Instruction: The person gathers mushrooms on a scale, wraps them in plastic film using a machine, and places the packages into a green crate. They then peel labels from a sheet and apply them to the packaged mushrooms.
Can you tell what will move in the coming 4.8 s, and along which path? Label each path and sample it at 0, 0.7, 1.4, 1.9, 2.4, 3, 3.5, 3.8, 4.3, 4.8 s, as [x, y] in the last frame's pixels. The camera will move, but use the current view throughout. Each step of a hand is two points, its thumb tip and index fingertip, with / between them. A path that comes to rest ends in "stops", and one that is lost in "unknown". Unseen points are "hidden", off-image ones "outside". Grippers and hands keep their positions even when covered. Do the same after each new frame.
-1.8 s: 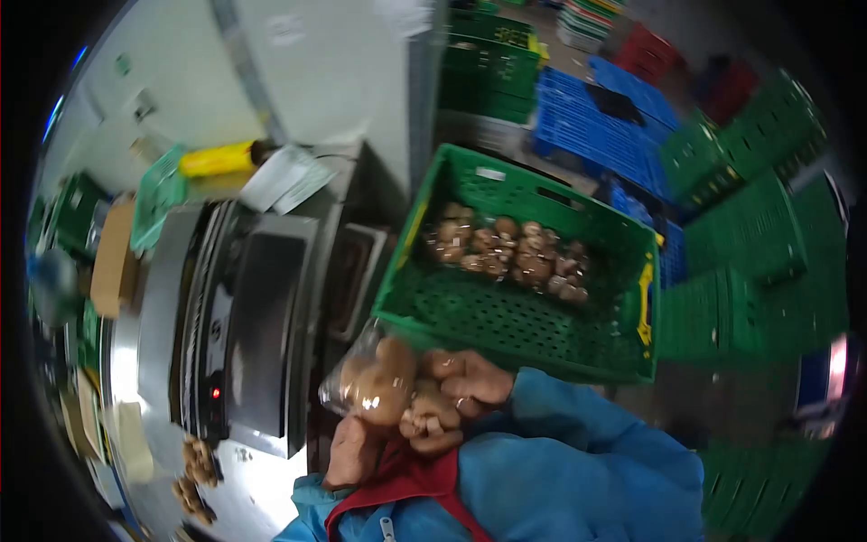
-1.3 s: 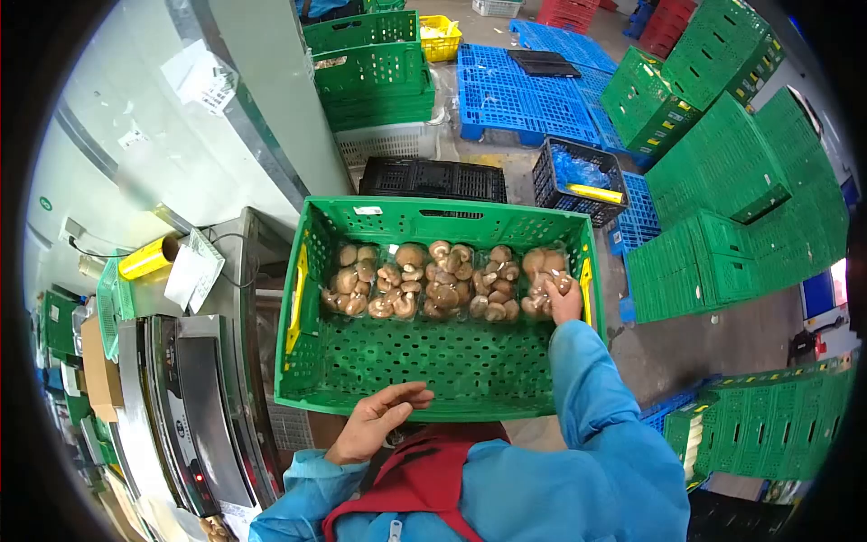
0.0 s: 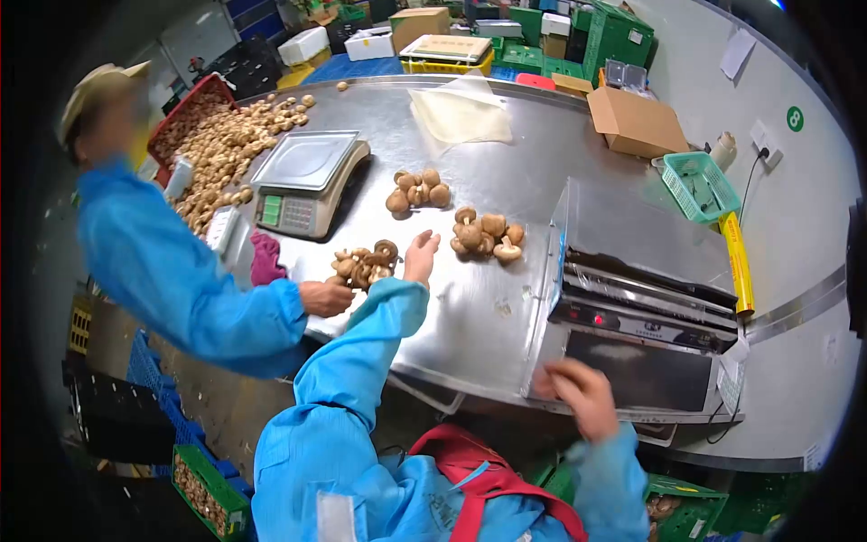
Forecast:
clear tray of mushrooms: [486, 236] [481, 218] [643, 239] [641, 240] [641, 240] [641, 240] [667, 273] [626, 374] [626, 356] [596, 403]
clear plastic wrapping film: [646, 307] [646, 307] [646, 307] [637, 297] [691, 245] [628, 228] [644, 282] [616, 340] [623, 326] [638, 301]
left hand: [440, 238]/[433, 233] [446, 178]/[458, 186] [617, 195]/[607, 204] [589, 271]/[607, 275] [656, 173]/[659, 175] [608, 206]/[625, 189] [633, 232]/[635, 248] [589, 331]/[595, 344] [584, 332]/[582, 340] [596, 346]/[591, 340]
right hand: [564, 376]/[555, 358] [527, 190]/[524, 203] [707, 240]/[698, 240] [700, 303]/[699, 296] [781, 257]/[780, 252] [680, 232]/[674, 214] [708, 257]/[693, 266] [676, 348]/[662, 358] [679, 358]/[671, 364] [637, 424]/[629, 422]

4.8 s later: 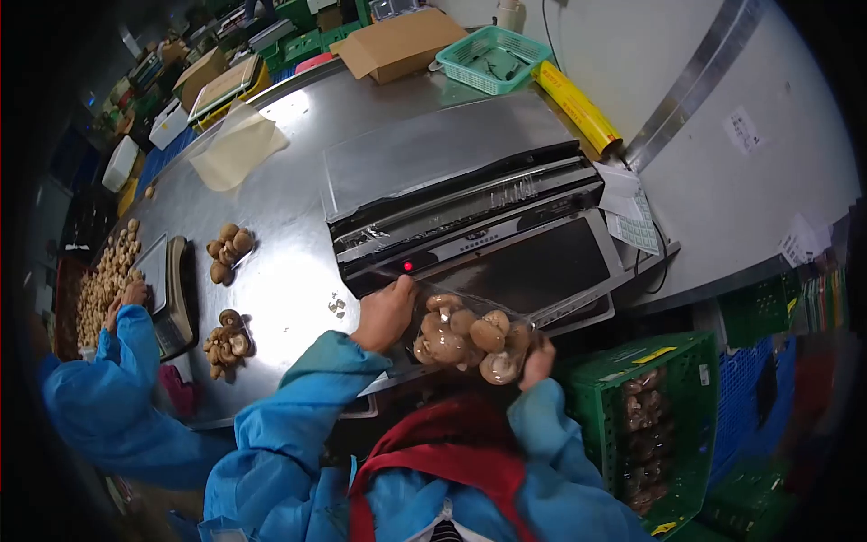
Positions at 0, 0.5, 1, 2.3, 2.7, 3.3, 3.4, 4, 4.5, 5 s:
clear tray of mushrooms: [470, 340] [481, 470] [444, 509] [600, 392] hidden hidden hidden hidden hidden hidden
clear tray of mushrooms: [226, 343] [226, 343] [226, 343] [226, 343] [226, 343] [226, 343] [227, 345] [324, 183] [419, 157] [419, 157]
clear plastic wrapping film: [481, 206] [481, 206] [481, 206] [481, 206] [481, 206] [481, 206] [481, 206] [481, 206] [481, 206] [457, 208]
left hand: [416, 294]/[407, 292] [464, 427]/[468, 430] [461, 496]/[496, 452] [458, 385]/[468, 383] [370, 392]/[377, 388] [204, 354]/[213, 352] [198, 353]/[209, 350] [252, 186]/[272, 190] [329, 209]/[330, 183] [368, 220]/[372, 219]
right hand: [539, 331]/[529, 333] [510, 446]/[483, 424] outside/[411, 486] [613, 391]/[607, 386] [644, 374]/[629, 383] [240, 329]/[245, 299] [238, 335]/[237, 306] [359, 153]/[362, 135] [532, 152]/[514, 133] [512, 149]/[514, 148]

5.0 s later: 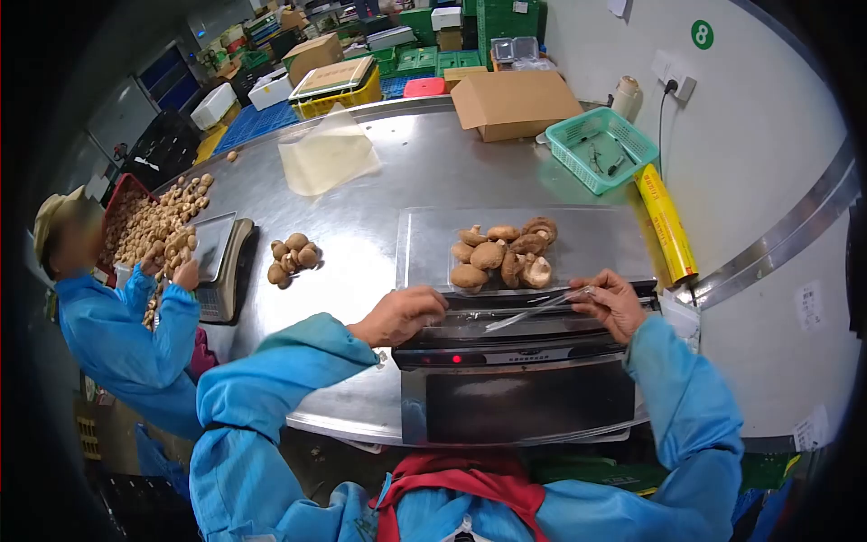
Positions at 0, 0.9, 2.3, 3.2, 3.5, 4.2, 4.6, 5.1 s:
clear tray of mushrooms: [503, 256] [503, 256] [489, 436] outside outside outside [571, 531] hidden
clear plastic wrapping film: [522, 316] [499, 236] [527, 328] [527, 328] [527, 328] hidden hidden hidden
left hand: [435, 316]/[439, 316] [451, 232]/[466, 210] [407, 390]/[400, 394] outside outside outside [531, 535]/[536, 527] [439, 493]/[449, 484]
right hand: [593, 288]/[595, 287] [559, 232]/[546, 208] [571, 446]/[556, 456] outside outside outside outside/[561, 537] outside

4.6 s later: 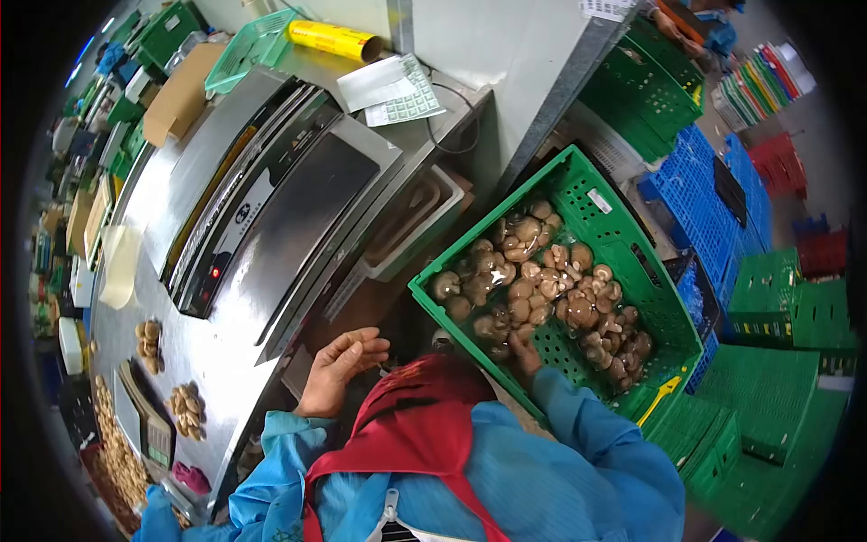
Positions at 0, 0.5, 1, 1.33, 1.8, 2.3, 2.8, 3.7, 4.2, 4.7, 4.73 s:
brown mushroom: hidden hidden hidden hidden hidden [169, 378] [154, 390] [176, 408] [184, 403] stops
left hand: [359, 345]/[376, 335] [273, 377]/[281, 365] [164, 425]/[157, 425] [162, 404]/[156, 397] [167, 406]/[173, 406] [176, 414]/[175, 412] stops
right hand: [513, 332]/[506, 326] [460, 294]/[470, 309] [180, 396]/[185, 392] [182, 383]/[189, 382] [181, 390]/[186, 385] [178, 384]/[166, 373] [157, 397]/[155, 387] [172, 403]/[173, 398] [174, 395]/[182, 394] [171, 392]/[172, 379] [172, 395]/[172, 381]

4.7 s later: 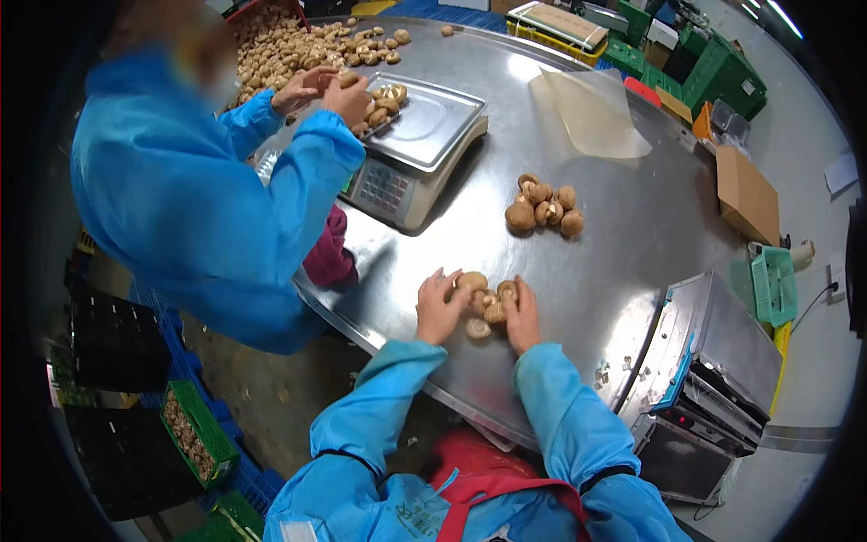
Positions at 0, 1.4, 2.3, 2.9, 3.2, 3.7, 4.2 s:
clear tray of mushrooms: [484, 305] [741, 350] [750, 361] [750, 361] [750, 361] [750, 361] [733, 436]
brown mushroom: [471, 282] [755, 335] [761, 344] [761, 344] [761, 344] [761, 344] hidden
clear plastic wrapping film: hidden [717, 411] [726, 407] [746, 417] [806, 343] [734, 329] [722, 421]
left hand: [466, 291]/[458, 272] [754, 345]/[744, 316] [711, 385]/[727, 380] [736, 400]/[733, 404] [813, 333]/[824, 331] [732, 320]/[740, 305] [729, 398]/[718, 415]
right hand: [513, 294]/[522, 279] [776, 339]/[759, 328] [756, 435]/[758, 424] [779, 436]/[779, 434] [816, 373]/[823, 363] [756, 356]/[762, 336] [754, 434]/[742, 431]

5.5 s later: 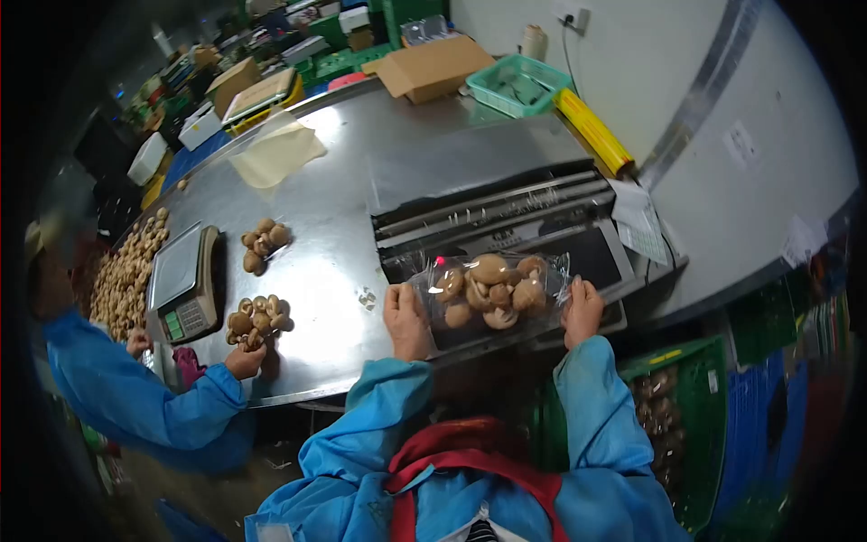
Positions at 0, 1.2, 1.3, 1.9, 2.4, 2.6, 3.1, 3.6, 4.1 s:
clear tray of mushrooms: [490, 291] [497, 502] [500, 509] [592, 482] [632, 496] [605, 476] [604, 468] [611, 457] [610, 468]
left hand: [405, 283]/[411, 297] [474, 465]/[508, 451] [485, 484]/[519, 487] [570, 483]/[592, 456] [651, 494]/[650, 489] [648, 464]/[645, 459] [589, 452]/[587, 448] [533, 432]/[535, 421] [649, 453]/[662, 436]
right hand: [579, 277]/[573, 297] [495, 497]/[481, 488] [548, 440]/[539, 410] [597, 521]/[613, 478] [639, 505]/[636, 500] [612, 481]/[605, 479] [605, 476]/[605, 471] [630, 466]/[610, 466] [630, 472]/[618, 473]

